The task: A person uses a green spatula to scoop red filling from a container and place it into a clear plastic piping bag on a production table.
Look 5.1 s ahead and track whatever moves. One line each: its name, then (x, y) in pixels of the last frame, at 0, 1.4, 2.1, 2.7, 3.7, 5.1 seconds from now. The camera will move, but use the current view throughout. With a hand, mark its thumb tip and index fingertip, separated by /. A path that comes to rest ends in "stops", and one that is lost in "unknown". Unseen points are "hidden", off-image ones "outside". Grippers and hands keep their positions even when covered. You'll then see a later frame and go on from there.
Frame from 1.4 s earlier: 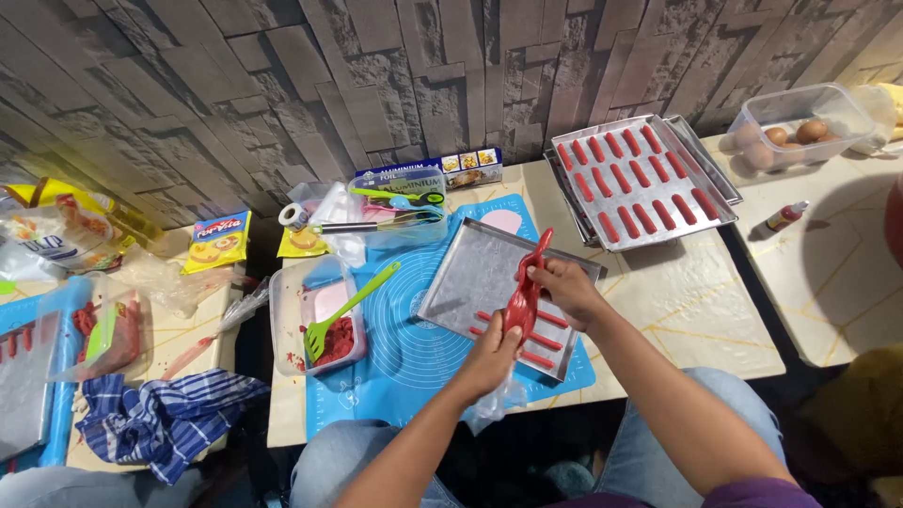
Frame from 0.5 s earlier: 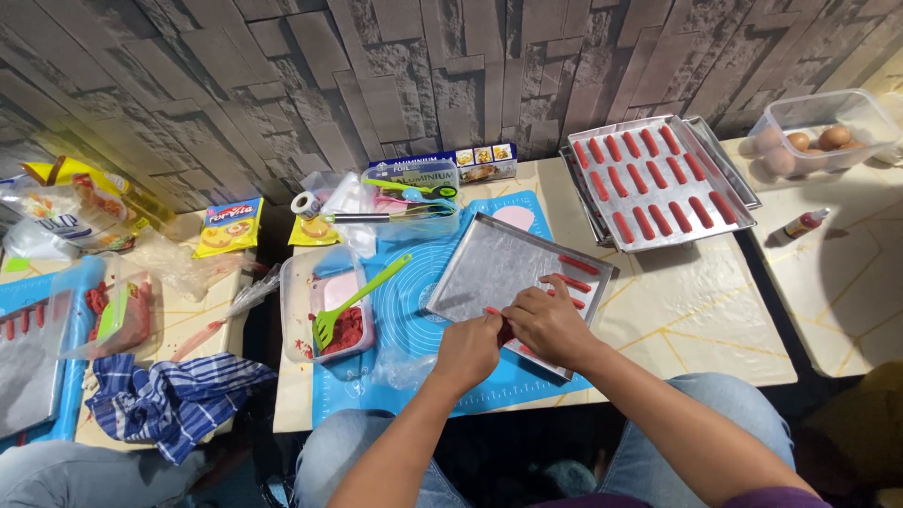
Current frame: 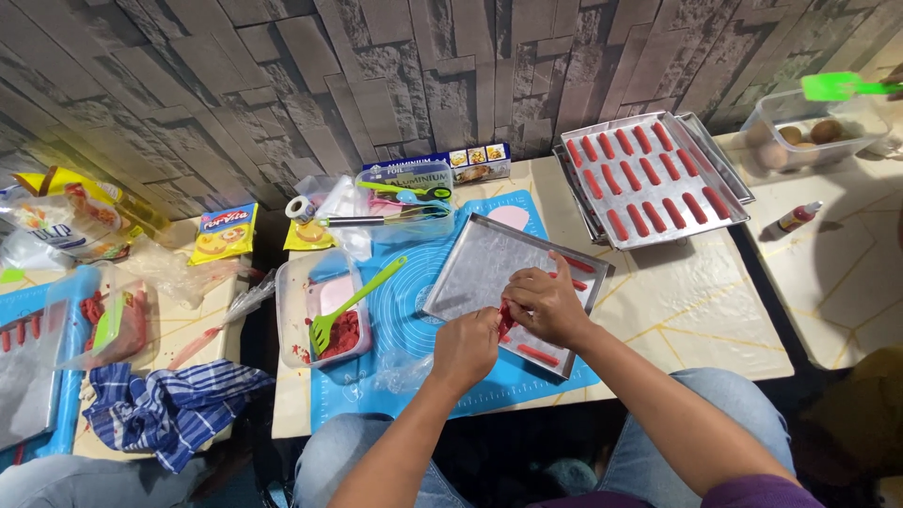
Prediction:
clear piping bag with red filling: (504, 320) (538, 339) (571, 336) (552, 331) (545, 339) (559, 342)
left hand: (494, 319)/(494, 330) (557, 356)/(546, 337) (572, 374)/(571, 365) (550, 340)/(562, 350) (541, 351)/(546, 356) (566, 350)/(576, 353)
right hand: (506, 301)/(506, 301) (524, 283)/(519, 298) (546, 262)/(541, 276) (514, 292)/(524, 296) (514, 302)/(517, 299) (534, 306)/(527, 304)

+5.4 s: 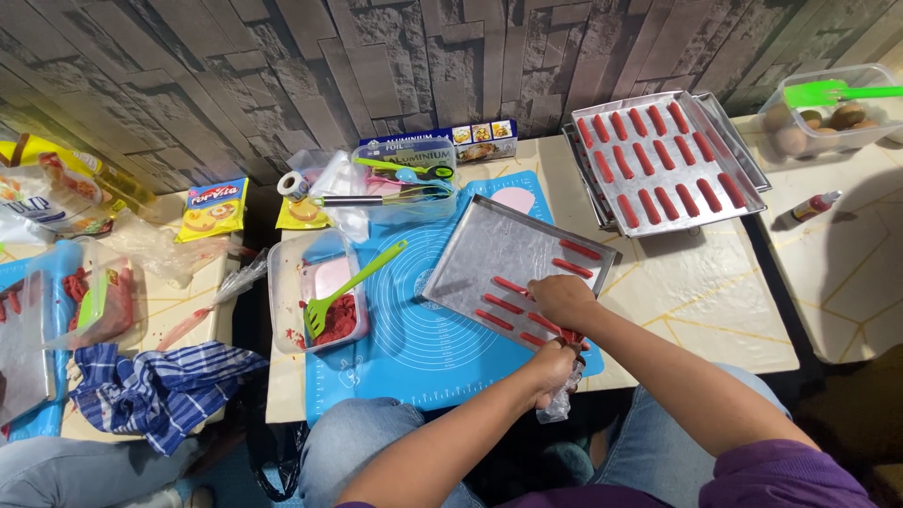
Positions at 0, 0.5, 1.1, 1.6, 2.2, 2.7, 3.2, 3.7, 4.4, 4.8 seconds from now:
clear piping bag with red filling: (571, 337) (579, 340) (583, 338) (579, 319) (532, 293) (529, 300) (528, 300) (497, 295) (450, 286) (443, 287)
metal baking tray partly filled with red strips: (518, 279) (518, 279) (518, 279) (518, 279) (518, 279) (518, 279) (518, 279) (518, 279) (523, 286) (551, 250)
left hand: (578, 344)/(587, 349) (584, 347)/(594, 352) (586, 351)/(593, 356) (593, 334)/(586, 346) (535, 311)/(528, 303) (538, 293)/(540, 295) (523, 289)/(533, 302) (514, 279)/(504, 286) (450, 251)/(456, 254) (439, 250)/(446, 255)
right hand: (545, 297)/(538, 295) (550, 302)/(542, 302) (558, 308)/(550, 307) (551, 283)/(552, 264) (540, 264)/(528, 277) (525, 278)/(522, 279) (524, 268)/(512, 272) (543, 274)/(539, 265) (596, 279)/(598, 276) (646, 245)/(644, 242)

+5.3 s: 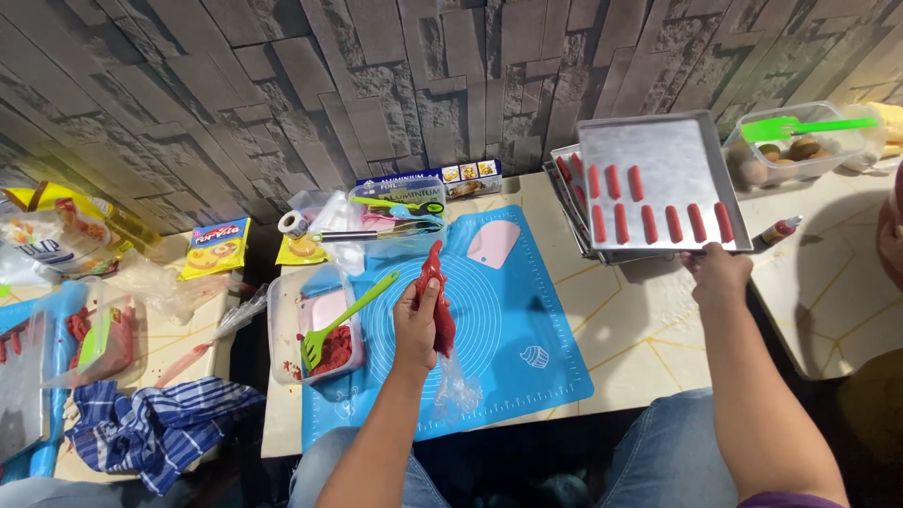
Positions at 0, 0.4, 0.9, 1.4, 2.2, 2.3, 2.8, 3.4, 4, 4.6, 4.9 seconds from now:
clear piping bag with red filling: (440, 313) (447, 313) (451, 313) (451, 316) (493, 318) (494, 321) (484, 325) (500, 321) (495, 320) (490, 320) (486, 315)
metal baking tray partly filled with red strips: (657, 186) (656, 192) (639, 195) stops
pink dough scraper: (492, 243) (492, 243) (492, 243) (492, 243) (492, 243) (492, 243) (492, 243) (492, 243) (491, 234) (517, 277) (516, 280)
left hand: (434, 281)/(440, 276) (442, 277)/(449, 276) (448, 276)/(456, 277) (448, 278)/(457, 278) (489, 297)/(492, 289) (487, 297)/(486, 291) (466, 280)/(462, 291) (521, 370)/(518, 351) (511, 381)/(519, 347) (466, 359)/(468, 336) (474, 332)/(477, 326)
right hand: (708, 251)/(714, 249) (681, 246)/(691, 256) (655, 253)/(656, 262) (653, 252)/(647, 262) (498, 326)/(501, 314) (500, 332)/(503, 324) (492, 339)/(499, 336) (514, 281)/(510, 270) (481, 263)/(484, 237) (523, 316)/(528, 308) (488, 365)/(487, 335)

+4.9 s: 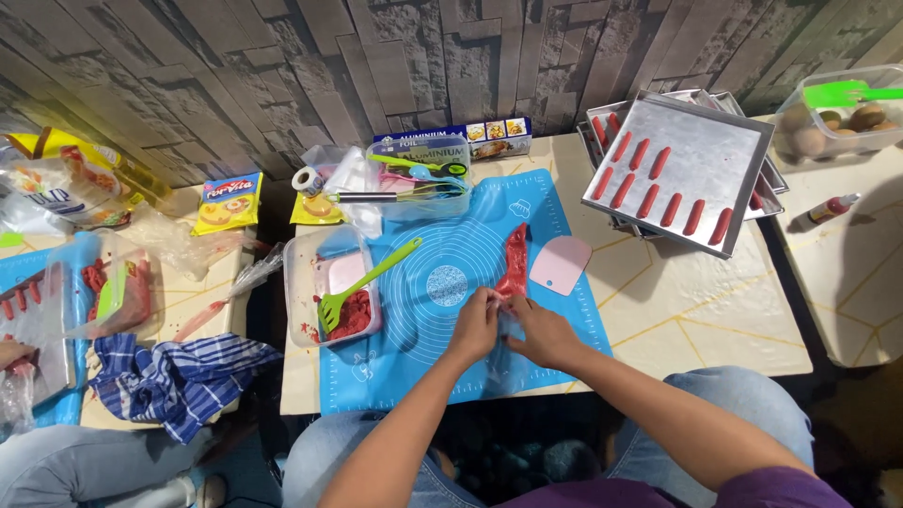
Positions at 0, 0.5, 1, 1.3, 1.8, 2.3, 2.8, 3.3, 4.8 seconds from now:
clear piping bag with red filling: (509, 289) (510, 283) (510, 284) (512, 282) (523, 286) (526, 261) (527, 249) (505, 249) (502, 267)
left hand: (496, 306)/(500, 300) (476, 300)/(480, 276) (497, 281)/(497, 279) (489, 275)/(490, 272) (498, 272)/(498, 274) (536, 283)/(526, 253) (505, 272)/(510, 263) (483, 257)/(490, 261) (491, 260)/(482, 239)
right hand: (510, 341)/(510, 310) (554, 282)/(556, 278) (529, 295)/(525, 274) (535, 282)/(531, 274) (552, 267)/(550, 247) (552, 234)/(549, 223) (570, 224)/(575, 215) (551, 269)/(542, 235) (535, 282)/(527, 249)

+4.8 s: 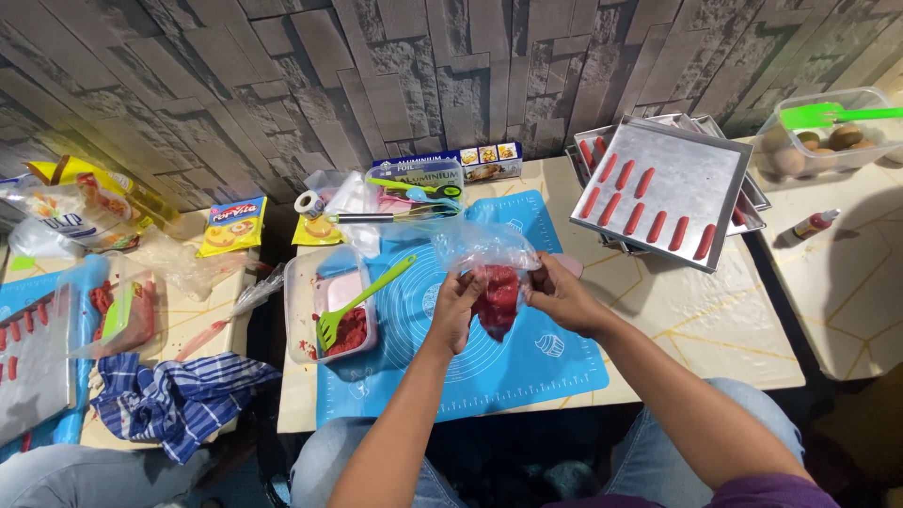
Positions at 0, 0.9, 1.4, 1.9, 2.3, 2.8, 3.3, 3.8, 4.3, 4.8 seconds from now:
left hand: (482, 276)/(474, 256) (462, 266)/(450, 276) (481, 279)/(475, 267) (446, 277)/(447, 279) (438, 256)/(453, 257) (460, 348)/(464, 338) (510, 346)/(516, 324) (494, 337)/(505, 322) (484, 300)/(485, 298) (475, 284)/(478, 286)
right hand: (524, 296)/(515, 264) (543, 253)/(544, 256) (517, 305)/(511, 264) (560, 282)/(558, 295) (550, 246)/(538, 245) (546, 322)/(539, 307) (538, 297)/(547, 256) (524, 304)/(525, 288) (518, 279)/(516, 267) (529, 303)/(514, 281)

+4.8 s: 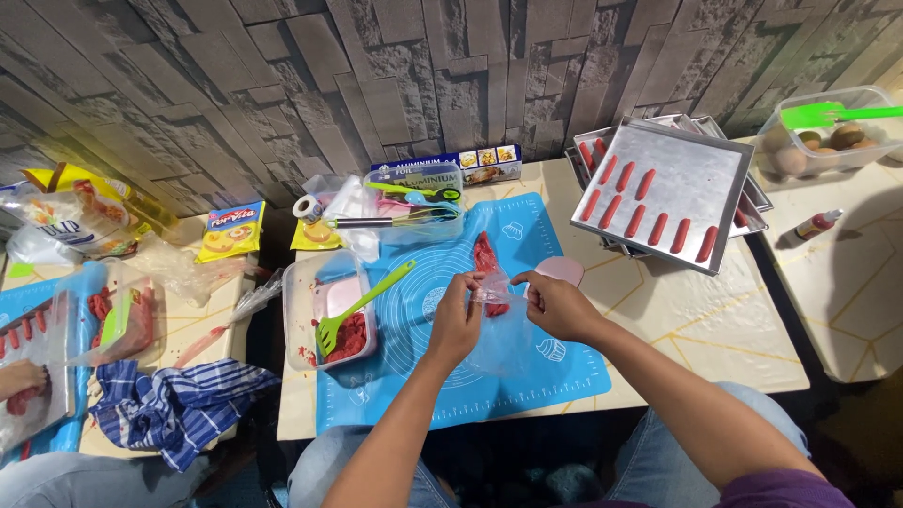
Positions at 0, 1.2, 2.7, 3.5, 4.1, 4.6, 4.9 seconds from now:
clear piping bag with red filling: (494, 292) (490, 314) (495, 326) (494, 328) (502, 328) (511, 331) (511, 331)
left hand: (476, 290)/(479, 291) (481, 360)/(486, 360) (482, 274)/(475, 274) (492, 317)/(483, 318) (486, 306)/(477, 304) (518, 324)/(501, 293) (520, 317)/(504, 287)
right hand: (531, 308)/(515, 285) (522, 359)/(500, 347) (474, 398)/(489, 398) (504, 339)/(510, 321) (520, 354)/(524, 313) (552, 291)/(563, 256) (539, 304)/(559, 254)

